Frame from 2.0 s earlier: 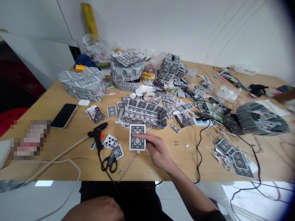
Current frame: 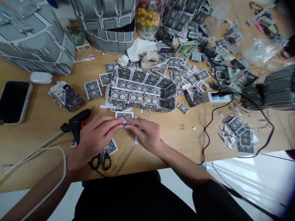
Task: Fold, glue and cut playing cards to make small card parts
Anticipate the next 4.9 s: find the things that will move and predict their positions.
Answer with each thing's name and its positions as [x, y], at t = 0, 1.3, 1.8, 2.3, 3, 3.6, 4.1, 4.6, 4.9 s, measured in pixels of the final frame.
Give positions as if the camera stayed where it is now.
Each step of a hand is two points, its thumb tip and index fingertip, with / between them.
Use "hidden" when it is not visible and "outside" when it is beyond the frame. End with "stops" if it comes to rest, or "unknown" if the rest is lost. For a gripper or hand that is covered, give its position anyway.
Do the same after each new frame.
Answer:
black-patterned clubs playing card: [124, 119] [124, 125] [124, 126] [122, 124] [122, 124] [121, 125] [121, 125] [121, 127] [120, 128]
left hand: [120, 125]/[125, 120] [119, 124]/[121, 124] [122, 125]/[120, 116] [122, 124]/[121, 114] [122, 123]/[122, 117] [123, 123]/[122, 115] [123, 123]/[121, 114] [121, 124]/[121, 126] [124, 126]/[123, 127]
right hand: [126, 128]/[122, 120] [127, 125]/[123, 124] [126, 121]/[126, 125] [123, 125]/[122, 125] [124, 128]/[123, 125] [121, 131]/[123, 134] [122, 132]/[122, 133] [120, 137]/[122, 136] [120, 135]/[122, 137]

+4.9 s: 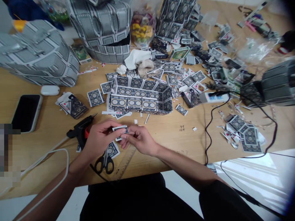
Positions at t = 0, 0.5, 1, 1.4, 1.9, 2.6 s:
left hand: [124, 130]/[123, 131] [124, 131]/[122, 137] [124, 131]/[123, 133] [123, 130]/[124, 133] [123, 131]/[124, 133] [120, 127]/[120, 131]
right hand: [121, 138]/[123, 141] [118, 141]/[122, 141] [119, 141]/[123, 141] [117, 143]/[122, 142] [117, 144]/[122, 145] [125, 130]/[132, 141]

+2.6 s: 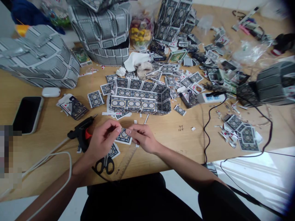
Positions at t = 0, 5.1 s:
black-patterned clubs playing card: [124, 136] outside
right hand: [125, 130]/[132, 141] outside/[44, 211]

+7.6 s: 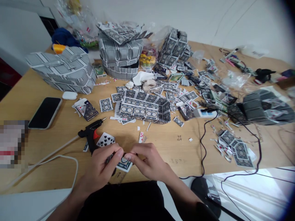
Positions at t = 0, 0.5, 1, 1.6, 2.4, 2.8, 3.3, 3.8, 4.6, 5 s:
black-patterned clubs playing card: [124, 162] [123, 162] [129, 167] [129, 163] [129, 141] [131, 141] [130, 140] [129, 142] [127, 134] [129, 132]
left hand: [121, 152]/[121, 162] [119, 151]/[117, 164] [127, 156]/[116, 172] [126, 151]/[113, 168] [126, 134]/[115, 143] [126, 135]/[117, 145] [126, 135]/[121, 143] [125, 135]/[126, 137] [122, 132]/[122, 127] [120, 131]/[122, 135]
right hand: [124, 158]/[132, 166] [127, 156]/[132, 167] [130, 156]/[142, 167] [133, 146]/[145, 159] [131, 130]/[140, 140] [131, 130]/[140, 139] [132, 130]/[129, 148] [130, 134]/[130, 146] [128, 139]/[129, 131] [132, 133]/[136, 135]

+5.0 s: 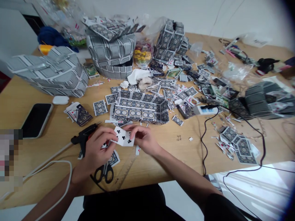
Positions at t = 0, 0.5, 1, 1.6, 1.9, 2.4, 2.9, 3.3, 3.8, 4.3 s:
black-patterned clubs playing card: [124, 137] [124, 135] [127, 131] [126, 131] [124, 133] [124, 133] [123, 133] stops
left hand: [114, 137]/[117, 141] [115, 136]/[119, 140] [120, 138]/[124, 137] [121, 138]/[121, 138] [121, 138]/[121, 140] [120, 139]/[120, 139] [121, 137]/[119, 137] [120, 137]/[119, 137] [122, 137]/[117, 129] [122, 138]/[119, 130]
right hand: [127, 139]/[132, 140] [123, 153]/[127, 121] [130, 142]/[128, 119] [128, 140]/[126, 122] [124, 144]/[124, 125] [125, 143]/[125, 125] [125, 145]/[124, 124] [123, 146]/[124, 123] [124, 142]/[124, 129] [123, 141]/[127, 143]

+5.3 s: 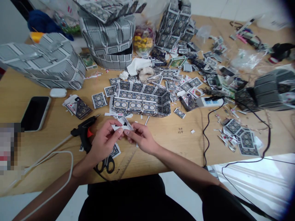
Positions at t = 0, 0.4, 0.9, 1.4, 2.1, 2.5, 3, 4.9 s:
left hand: [123, 130]/[120, 127] [124, 132]/[119, 128] [123, 136]/[122, 129] [122, 138]/[127, 128] [118, 135]/[128, 132] [116, 134]/[123, 135] unknown
right hand: [124, 132]/[129, 137] [125, 129]/[132, 134] [126, 134]/[133, 140] [129, 125]/[131, 132] [130, 126]/[129, 124] [124, 142]/[127, 128] [126, 137]/[126, 129] [128, 133]/[128, 128]

